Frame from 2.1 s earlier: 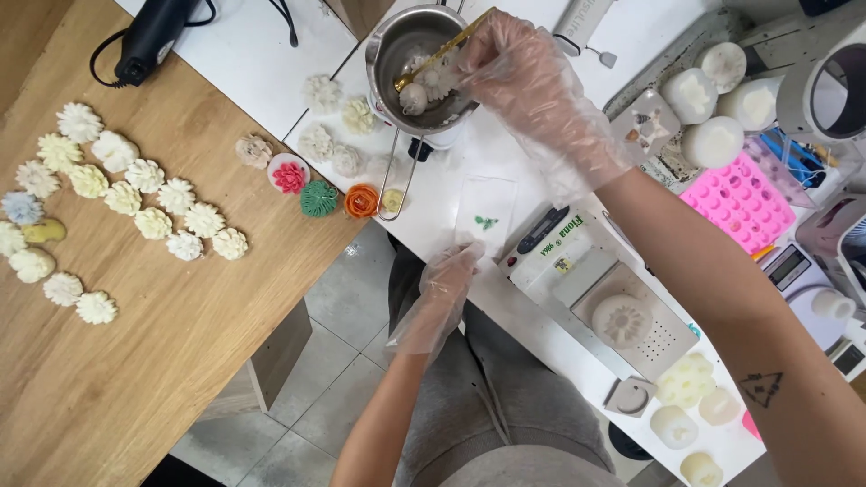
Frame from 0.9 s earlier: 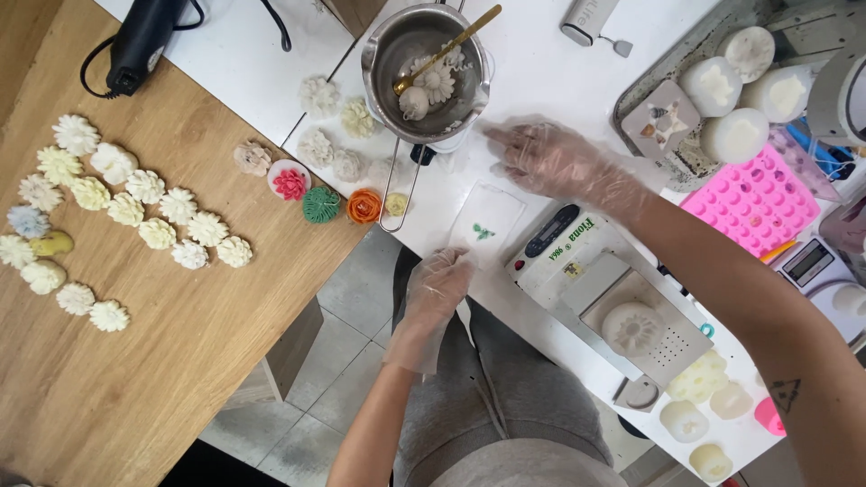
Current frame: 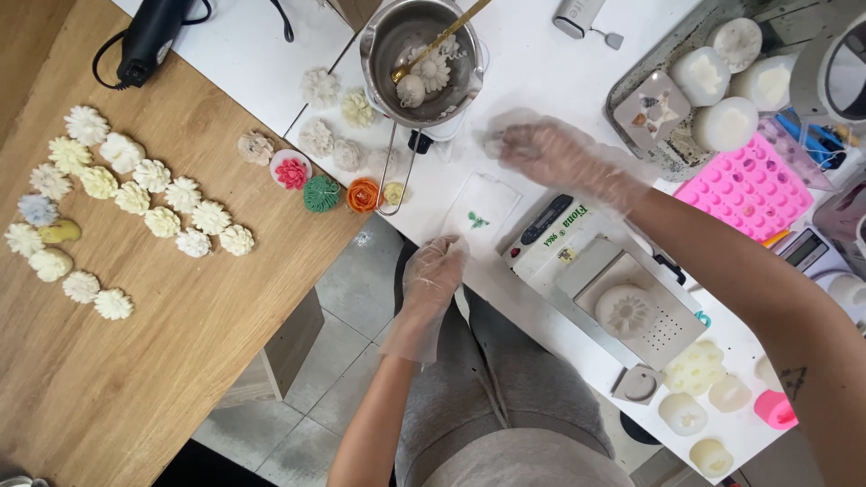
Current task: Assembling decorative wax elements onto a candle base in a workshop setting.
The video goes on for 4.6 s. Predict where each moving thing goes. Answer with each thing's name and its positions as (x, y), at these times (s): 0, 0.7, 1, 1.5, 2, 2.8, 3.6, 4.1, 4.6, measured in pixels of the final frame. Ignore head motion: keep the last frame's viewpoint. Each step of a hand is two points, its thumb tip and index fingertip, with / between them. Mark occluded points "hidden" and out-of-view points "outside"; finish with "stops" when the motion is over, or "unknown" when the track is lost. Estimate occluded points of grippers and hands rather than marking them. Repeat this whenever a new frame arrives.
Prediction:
round white wax disc with pink flowers and green leaves: hidden hidden hidden hidden hidden (401, 366) (491, 345) (503, 301) (510, 324)
black hot plate knob: (419, 142) (419, 142) (419, 142) (424, 150) (422, 155) (401, 168) stops
left hand: (459, 250)/(458, 240) (481, 249)/(485, 242) (446, 271)/(454, 269) (367, 278)/(385, 271) (342, 280)/(368, 267) (349, 347)/(433, 272) (459, 307)/(513, 274) (457, 294)/(499, 270) (507, 341)/(506, 299)
right hand: (501, 137)/(499, 136) (448, 142)/(439, 112) (442, 123)/(456, 113) (438, 159)/(419, 166) (433, 155)/(416, 160) (514, 366)/(513, 330) (497, 350)/(511, 314) (539, 312)/(524, 284) (545, 323)/(519, 307)

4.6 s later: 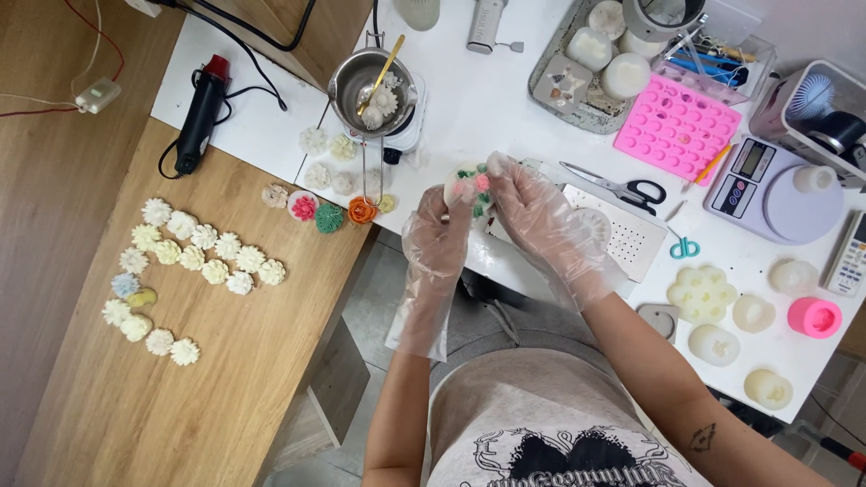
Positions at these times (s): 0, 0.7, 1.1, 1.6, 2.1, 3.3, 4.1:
round white wax disc with pink flowers and green leaves: (471, 188) (464, 189) (460, 195) (440, 193) (403, 212) (491, 176) (448, 188)
curved white wax shard: hidden hidden hidden (477, 188) (352, 113) stops
left hand: (467, 193)/(464, 175) (465, 169)/(467, 169) (445, 173)/(456, 168) (423, 178)/(428, 160) (382, 198)/(388, 189) (467, 154)/(488, 159) (436, 180)/(441, 174)
right hand: (490, 171)/(478, 180) (482, 169)/(476, 179) (470, 163)/(467, 184) (476, 150)/(467, 188) (344, 86)/(367, 103) (512, 140)/(493, 176) (460, 192)/(468, 193)

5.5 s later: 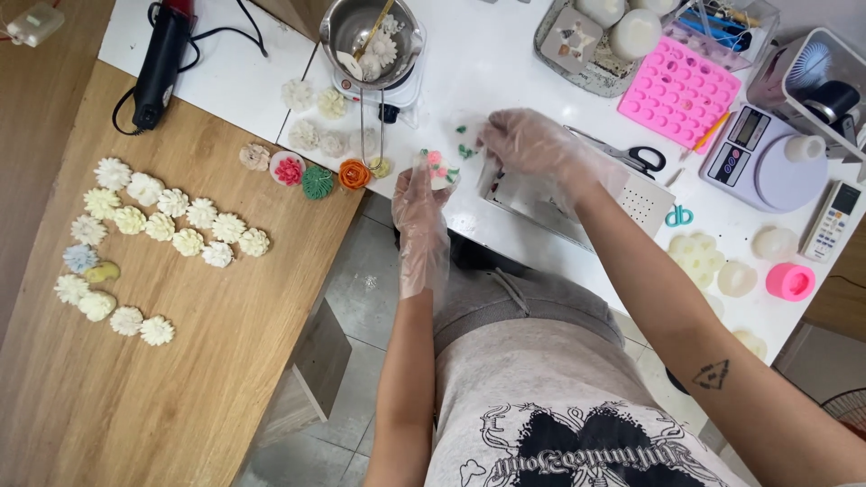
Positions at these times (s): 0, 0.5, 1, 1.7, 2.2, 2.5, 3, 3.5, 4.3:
round white wax disc with pink flowers and green leaves: (438, 168) (458, 162) (462, 167) (469, 182) (461, 172) (436, 175) (441, 163) (469, 165) (469, 169)
left hand: (422, 163)/(424, 168) (437, 158)/(442, 159) (449, 155)/(452, 153) (461, 164)/(462, 156) (446, 159)/(446, 151) (427, 165)/(424, 159) (426, 164)/(421, 160) (449, 142)/(461, 153) (444, 137)/(461, 153)
right hand: (481, 129)/(483, 147) (465, 184)/(481, 174) (473, 182)/(485, 179) (476, 194)/(495, 194) (492, 161)/(503, 177) (471, 146)/(486, 154) (467, 139)/(486, 157) (472, 146)/(478, 164) (491, 127)/(489, 170)

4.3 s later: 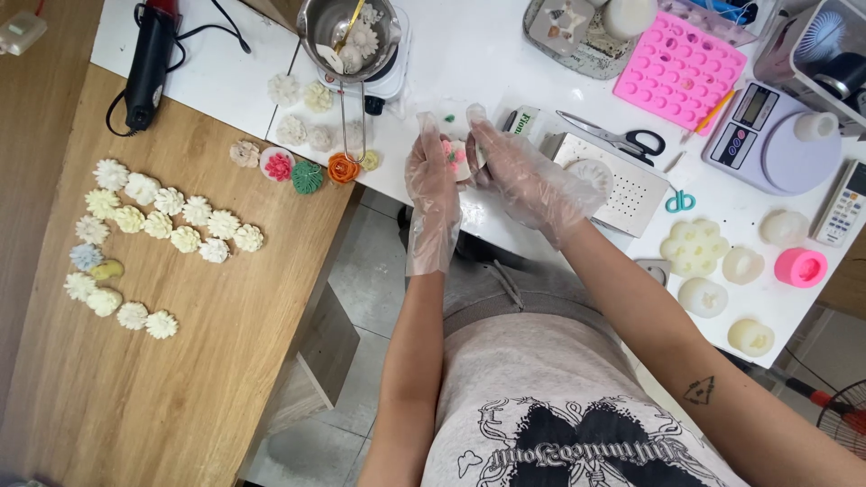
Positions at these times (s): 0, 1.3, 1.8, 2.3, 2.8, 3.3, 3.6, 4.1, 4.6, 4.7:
round white wax disc with pink flowers and green leaves: (455, 160) (464, 157) (450, 169) (443, 180) (453, 171) (452, 175) (452, 182) (450, 169) (458, 170) (457, 174)
left hand: (429, 128)/(449, 143) (456, 138)/(455, 138) (444, 146)/(449, 163) (434, 161)/(441, 172) (444, 154)/(447, 154) (443, 148)/(448, 160) (445, 154)/(456, 171) (439, 141)/(453, 162) (454, 146)/(466, 167) (456, 151)/(462, 171)
right hand: (474, 116)/(475, 161) (470, 125)/(470, 150) (470, 128)/(475, 129) (474, 111)/(479, 117) (453, 161)/(458, 152) (453, 167)/(457, 160) (456, 168)/(457, 165) (468, 136)/(470, 137) (495, 111)/(492, 122) (493, 111)/(493, 122)

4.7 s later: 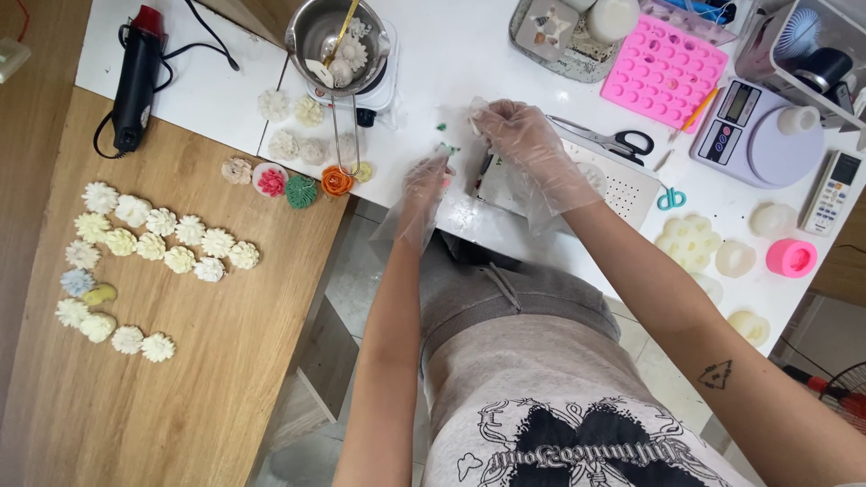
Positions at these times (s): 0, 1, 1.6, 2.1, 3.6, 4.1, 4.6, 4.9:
round white wax disc with pink flowers and green leaves: (447, 177) hidden hidden hidden hidden (391, 144) (368, 107) (377, 105)
small white wax fragment: (476, 119) (489, 119) (508, 126) (541, 153) hidden hidden hidden hidden
left hand: (445, 154)/(452, 174) (438, 157)/(430, 157) (421, 154)/(412, 142) (390, 83)/(388, 100) (446, 158)/(449, 172) (382, 99)/(394, 140) (367, 48)/(374, 97) (362, 31)/(387, 82)
right hand: (478, 114)/(480, 124) (485, 118)/(490, 126) (513, 117)/(514, 122) (548, 145)/(540, 134) (453, 163)/(459, 172) (472, 135)/(480, 139) (488, 155)/(501, 159) (512, 132)/(504, 125)

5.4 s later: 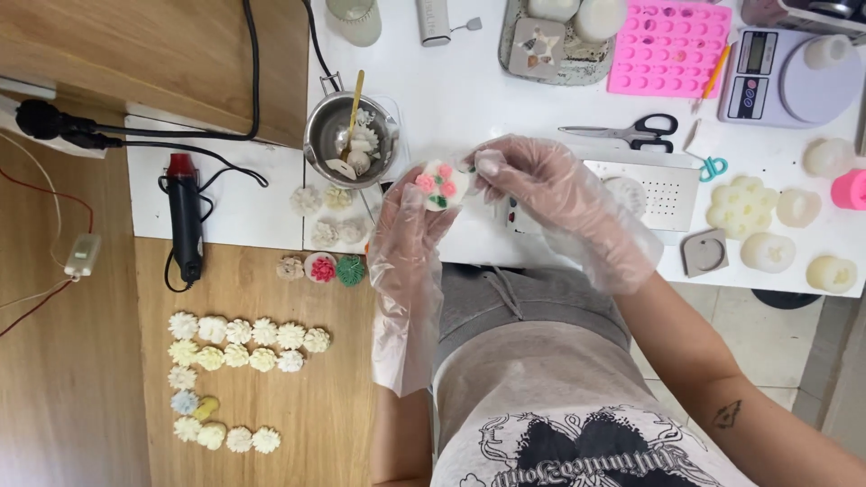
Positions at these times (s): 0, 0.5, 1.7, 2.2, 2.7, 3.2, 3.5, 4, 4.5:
round white wax disc with pink flowers and green leaves: (441, 185) (508, 171) (405, 233) (402, 245) (448, 244) hidden hidden hidden hidden
left hand: (409, 188)/(423, 168) (478, 169)/(490, 148) (386, 227)/(396, 216) (380, 240)/(389, 229) (442, 238)/(437, 227) (468, 227)/(458, 199) stops
right hand: (488, 166)/(475, 158) (522, 151)/(515, 160) (499, 166)/(498, 161) (478, 165)/(492, 160) (462, 155)/(465, 151) (458, 161)/(466, 156) (462, 169)/(481, 169) (439, 179)/(456, 167) (477, 172)/(478, 166)

